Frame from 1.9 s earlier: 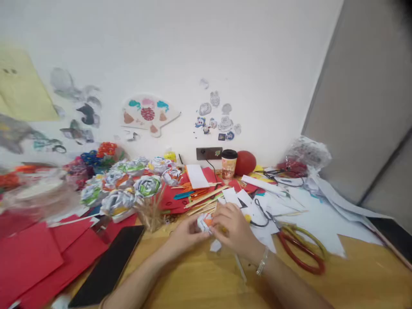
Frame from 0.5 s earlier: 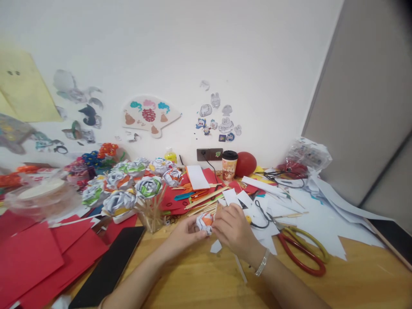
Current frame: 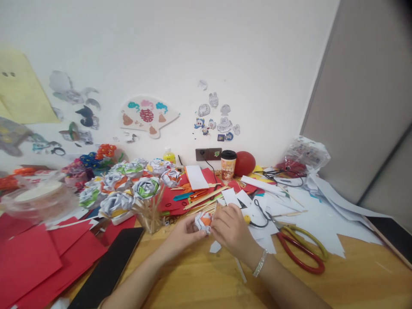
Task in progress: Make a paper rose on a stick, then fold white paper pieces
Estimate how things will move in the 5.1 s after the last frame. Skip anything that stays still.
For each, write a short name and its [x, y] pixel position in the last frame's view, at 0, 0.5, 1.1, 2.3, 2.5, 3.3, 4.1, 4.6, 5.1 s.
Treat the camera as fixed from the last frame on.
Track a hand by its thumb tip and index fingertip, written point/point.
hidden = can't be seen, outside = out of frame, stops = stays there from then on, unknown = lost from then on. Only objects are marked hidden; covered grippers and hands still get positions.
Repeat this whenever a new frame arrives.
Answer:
left hand: [208, 233]/[210, 219] [199, 223]/[203, 209] [202, 224]/[208, 213] [203, 224]/[209, 214] [199, 219]/[204, 208] [207, 229]/[211, 222] [207, 232]/[212, 222] [208, 234]/[213, 225] [207, 233]/[212, 231]
right hand: [213, 225]/[211, 230] [215, 219]/[213, 220] [213, 223]/[211, 229] [209, 226]/[213, 227] [211, 226]/[212, 223] [213, 219]/[213, 221] [215, 221]/[213, 222] [213, 225]/[212, 227] [214, 224]/[213, 228]

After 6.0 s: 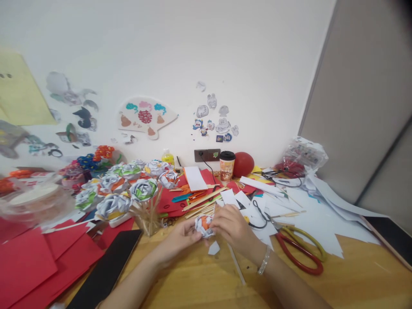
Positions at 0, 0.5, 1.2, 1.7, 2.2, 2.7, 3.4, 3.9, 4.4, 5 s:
left hand: [204, 236]/[209, 232] [204, 235]/[209, 232] [206, 237]/[211, 234] [198, 233]/[204, 213] [205, 238]/[209, 217] [204, 238]/[210, 235] [202, 237]/[210, 232] [203, 240]/[212, 234] [201, 241]/[210, 227] [201, 246]/[204, 217]
right hand: [212, 226]/[210, 229] [209, 230]/[211, 231] [208, 230]/[213, 230] [218, 220]/[216, 219] [211, 227]/[212, 228] [211, 230]/[213, 233] [210, 231]/[211, 230] [209, 234]/[216, 230] [210, 236]/[216, 231] [210, 230]/[216, 227]

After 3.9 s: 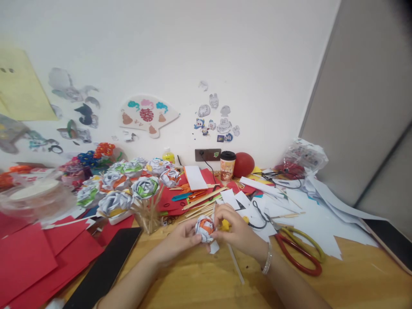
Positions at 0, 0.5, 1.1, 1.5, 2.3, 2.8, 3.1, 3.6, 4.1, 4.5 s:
left hand: [204, 239]/[212, 233] [202, 240]/[210, 226] [202, 244]/[205, 216] [202, 247]/[205, 218] [205, 238]/[202, 218] [206, 235]/[202, 217] [206, 236]/[203, 217] [205, 235]/[202, 217] [207, 235]/[203, 214] [205, 240]/[205, 212]
right hand: [209, 233]/[217, 229] [210, 234]/[216, 230] [211, 229]/[216, 226] [213, 228]/[216, 224] [211, 222]/[213, 224] [213, 218]/[213, 224] [215, 219]/[211, 223] [213, 215]/[215, 224] [216, 214]/[217, 214] [212, 218]/[213, 220]

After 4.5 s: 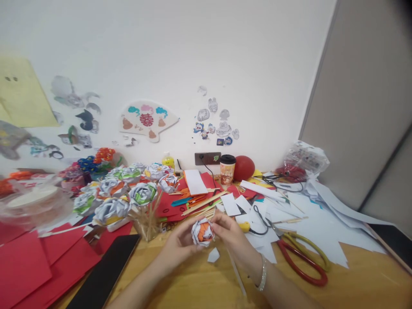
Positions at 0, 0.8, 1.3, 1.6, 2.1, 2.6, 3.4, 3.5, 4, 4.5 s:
white and orange paper rose: [203, 232] [206, 238] [207, 236] [207, 236] [207, 238] stops
left hand: [204, 248]/[205, 219] [202, 251]/[210, 222] [204, 249]/[212, 224] [204, 249]/[212, 224] [204, 251]/[214, 224] [201, 255]/[215, 227] [197, 257]/[214, 232] [197, 257]/[214, 232] [200, 251]/[213, 227] [199, 253]/[213, 228]
right hand: [211, 225]/[212, 227] [212, 227]/[213, 229] [214, 228]/[212, 230] [214, 227]/[209, 230] [215, 228]/[208, 232] [213, 228]/[212, 233] [213, 237]/[214, 230] [212, 233]/[213, 229] [215, 229]/[213, 230] [213, 229]/[212, 233]

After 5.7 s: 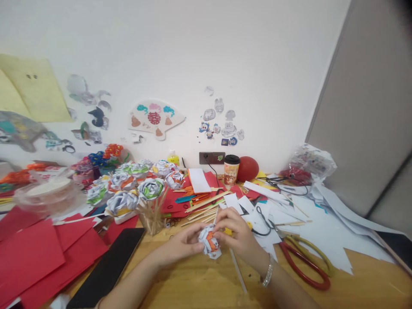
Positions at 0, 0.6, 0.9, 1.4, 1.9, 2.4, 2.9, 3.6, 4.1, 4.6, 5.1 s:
white and orange paper rose: [210, 240] [210, 239] [210, 237] [210, 237] [211, 238] [210, 238] [205, 239] [206, 240] [208, 245] [205, 226] [205, 226]
left hand: [203, 248]/[214, 230] [204, 245]/[214, 228] [205, 242]/[216, 227] [206, 243]/[217, 230] [208, 246]/[220, 230] [208, 242]/[219, 230] [201, 228]/[210, 237] [201, 229]/[211, 240] [203, 236]/[215, 239] [204, 238]/[203, 215] [208, 242]/[199, 220]
right hand: [214, 234]/[213, 234] [219, 234]/[215, 235] [220, 229]/[216, 232] [217, 226]/[213, 230] [214, 229]/[217, 229] [215, 226]/[216, 227] [211, 233]/[212, 235] [215, 231]/[209, 233] [211, 233]/[213, 231] [217, 227]/[213, 226] [215, 230]/[212, 234]

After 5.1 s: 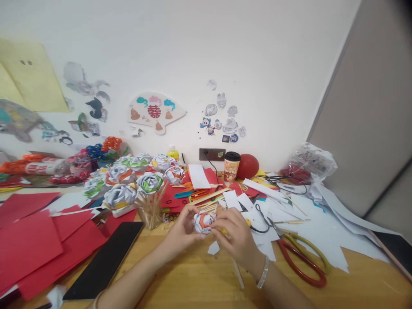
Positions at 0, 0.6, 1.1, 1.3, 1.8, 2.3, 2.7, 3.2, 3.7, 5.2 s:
left hand: [207, 238]/[198, 216] [207, 239]/[199, 216] [202, 238]/[200, 214] [199, 237]/[198, 212] [207, 233]/[197, 216] [208, 238]/[202, 224] [206, 235]/[202, 224] [206, 236]/[204, 226] [205, 234]/[204, 225] [203, 230]/[204, 218]
right hand: [215, 227]/[211, 230] [210, 229]/[213, 232] [221, 230]/[210, 221] [221, 232]/[208, 224] [216, 227]/[210, 222] [218, 220]/[216, 224] [218, 218]/[218, 222] [218, 220]/[216, 226] stops

